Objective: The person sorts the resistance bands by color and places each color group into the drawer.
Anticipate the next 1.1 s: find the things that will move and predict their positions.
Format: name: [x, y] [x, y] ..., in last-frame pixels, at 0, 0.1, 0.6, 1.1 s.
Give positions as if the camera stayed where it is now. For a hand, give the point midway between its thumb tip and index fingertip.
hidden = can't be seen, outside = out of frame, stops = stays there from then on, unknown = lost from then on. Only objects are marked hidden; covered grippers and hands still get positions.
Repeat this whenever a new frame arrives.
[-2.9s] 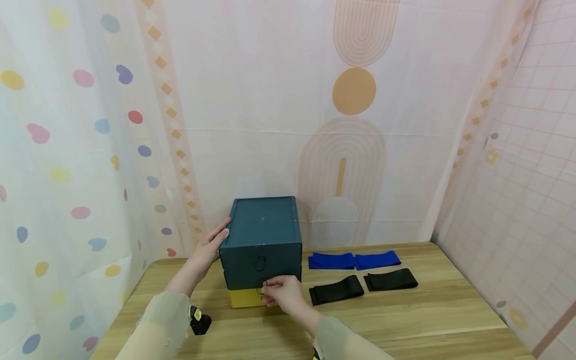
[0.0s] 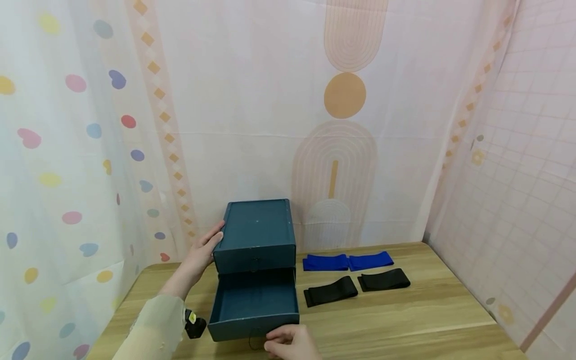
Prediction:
right hand: [254, 339] [262, 339] [304, 311] unknown

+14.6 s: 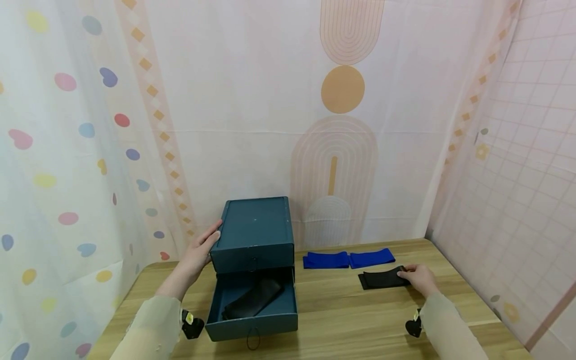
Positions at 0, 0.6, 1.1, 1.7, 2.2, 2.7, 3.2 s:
black resistance band: [385, 279] [386, 281] [384, 280] [383, 279] [380, 273] [379, 264] hidden
right hand: [387, 269] [386, 275] [385, 276] [380, 269] [374, 256] [369, 249] unknown

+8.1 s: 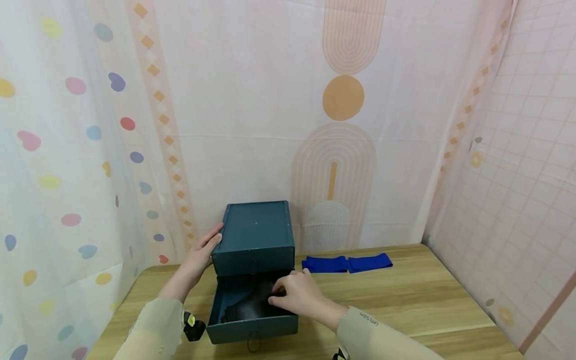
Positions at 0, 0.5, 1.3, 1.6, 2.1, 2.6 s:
right hand: [257, 295] [260, 293] [267, 330] [258, 344] [245, 342] [243, 344]

